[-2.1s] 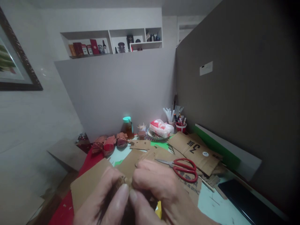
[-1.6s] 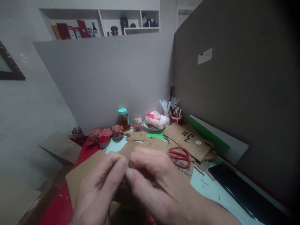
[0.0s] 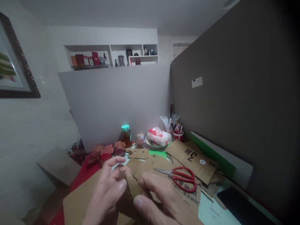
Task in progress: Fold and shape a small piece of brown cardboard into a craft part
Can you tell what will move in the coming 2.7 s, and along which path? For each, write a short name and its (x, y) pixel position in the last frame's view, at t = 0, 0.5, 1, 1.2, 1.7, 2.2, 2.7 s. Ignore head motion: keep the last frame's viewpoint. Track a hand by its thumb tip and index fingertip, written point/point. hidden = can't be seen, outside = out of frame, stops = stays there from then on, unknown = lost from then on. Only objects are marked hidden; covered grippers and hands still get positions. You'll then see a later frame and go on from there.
folded brown cardboard piece: (129, 199) (132, 198) (134, 203) (135, 201) (134, 203) (139, 202) (141, 202)
right hand: (135, 194)/(151, 203) (138, 195)/(153, 200) (138, 196)/(155, 202) (137, 194)/(153, 202) (138, 193)/(151, 202) (140, 189)/(149, 202) (142, 188)/(153, 206)

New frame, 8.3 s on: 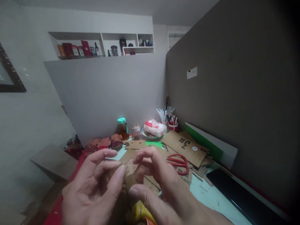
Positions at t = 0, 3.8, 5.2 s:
folded brown cardboard piece: (125, 186) (133, 177) (139, 174)
left hand: (130, 161)/(114, 156) (128, 162)/(129, 157) (110, 152)/(109, 145)
right hand: (134, 189)/(132, 164) (139, 162)/(139, 171) (142, 151)/(148, 160)

